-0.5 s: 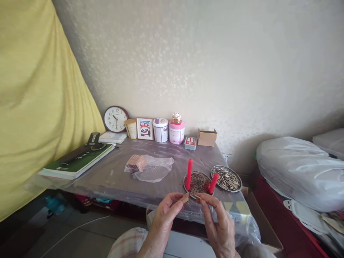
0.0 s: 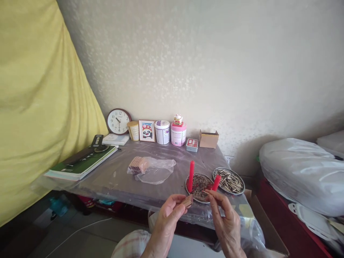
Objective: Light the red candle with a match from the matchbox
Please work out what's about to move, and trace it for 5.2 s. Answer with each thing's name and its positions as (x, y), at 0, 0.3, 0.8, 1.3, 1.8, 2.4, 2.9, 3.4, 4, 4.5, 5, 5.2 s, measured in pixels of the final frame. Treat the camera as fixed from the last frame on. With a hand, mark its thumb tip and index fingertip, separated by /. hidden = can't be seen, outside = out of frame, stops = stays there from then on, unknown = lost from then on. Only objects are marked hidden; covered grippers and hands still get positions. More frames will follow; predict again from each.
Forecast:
small brown matchbox: (187, 202) (187, 201) (178, 194) stops
wooden match: (206, 192) (202, 197) (210, 193) (213, 190) (209, 181) (202, 166) (201, 164) (200, 164) (200, 163) (201, 163) (246, 155) (242, 167)
left hand: (183, 203)/(187, 199) (182, 202)/(186, 198) (174, 196)/(178, 192) (172, 195)/(177, 192) stops
right hand: (211, 198)/(208, 193) (209, 205)/(207, 200) (215, 198)/(213, 200) (219, 192)/(218, 192) (216, 187)/(216, 187) (208, 171)/(210, 171) (206, 167)/(208, 168) (205, 166)/(206, 167) (204, 165)/(206, 167) (205, 166)/(207, 167) (250, 161)/(249, 167) (253, 168)/(253, 173)

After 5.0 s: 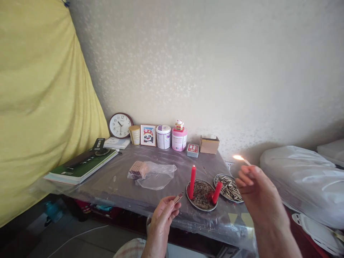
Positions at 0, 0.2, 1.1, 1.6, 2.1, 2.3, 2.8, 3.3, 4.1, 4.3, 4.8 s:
wooden match: (245, 161) (242, 174) (249, 199) (291, 208) (249, 203) (271, 217) (235, 210) (242, 209) (235, 192) hidden hidden
right hand: (249, 168)/(249, 174) (253, 174)/(253, 180) (263, 205)/(263, 208) (278, 207)/(276, 213) (259, 211)/(265, 215) (266, 216)/(267, 219) (243, 215)/(244, 216) (248, 210)/(248, 214) (237, 194)/(236, 193) (241, 199)/(239, 199) (238, 206)/(234, 204)

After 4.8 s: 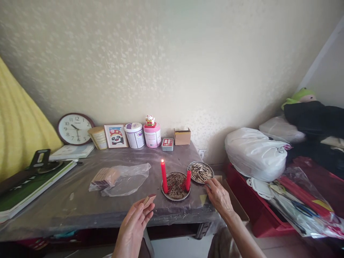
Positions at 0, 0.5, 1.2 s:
round metal plate for burnt matches: (200, 172) (200, 172) (218, 169)
right hand: (207, 186)/(205, 185) (205, 183)/(203, 186) (222, 182)/(220, 186)

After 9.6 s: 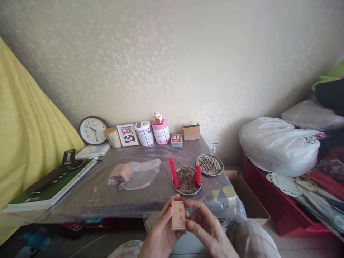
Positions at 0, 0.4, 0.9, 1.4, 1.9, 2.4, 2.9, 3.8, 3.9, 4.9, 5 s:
small brown matchbox: (178, 214) (183, 223) (182, 225) (184, 230) (185, 234) (185, 232) (181, 221) (182, 220) (183, 219) (184, 216) (183, 215)
wooden match: hidden hidden hidden hidden hidden (194, 206) (195, 226) (189, 232) (190, 232) (202, 210) (206, 205)
left hand: (172, 207)/(178, 197) (177, 211)/(186, 205) (177, 211)/(187, 207) (180, 215)/(191, 215) (181, 217)/(192, 212) (180, 217)/(190, 208) (176, 212)/(181, 202) (176, 210)/(180, 208) (176, 209)/(179, 206) (182, 219)/(182, 211) (182, 217)/(182, 210)
right hand: (188, 220)/(184, 205) (191, 205)/(187, 209) (194, 209)/(184, 207) (194, 215)/(188, 222) (195, 219)/(194, 229) (204, 208)/(197, 208) (197, 229)/(197, 233) (191, 232)/(193, 235) (192, 232)/(193, 235) (202, 216)/(203, 217) (205, 211)/(205, 203)

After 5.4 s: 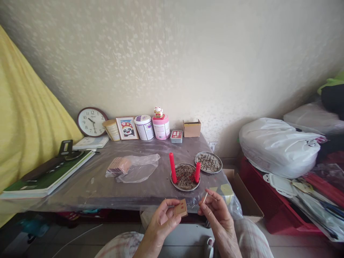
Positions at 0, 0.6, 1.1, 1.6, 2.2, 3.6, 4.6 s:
small brown matchbox: (181, 209) (178, 205) (177, 203) (175, 201) (175, 199) (175, 200) (174, 202)
wooden match: (205, 199) (188, 205) (189, 199) (186, 199) (184, 199) stops
left hand: (180, 214)/(180, 205) (176, 209)/(177, 201) (173, 207)/(176, 199) (171, 205)/(174, 198) (171, 202)/(174, 195) (171, 204)/(174, 196) (172, 208)/(175, 196)
right hand: (203, 204)/(206, 191) (194, 207)/(190, 202) (195, 202)/(191, 198) (193, 206)/(190, 202) (190, 206)/(186, 204) (190, 209)/(185, 202) (190, 211)/(184, 205)

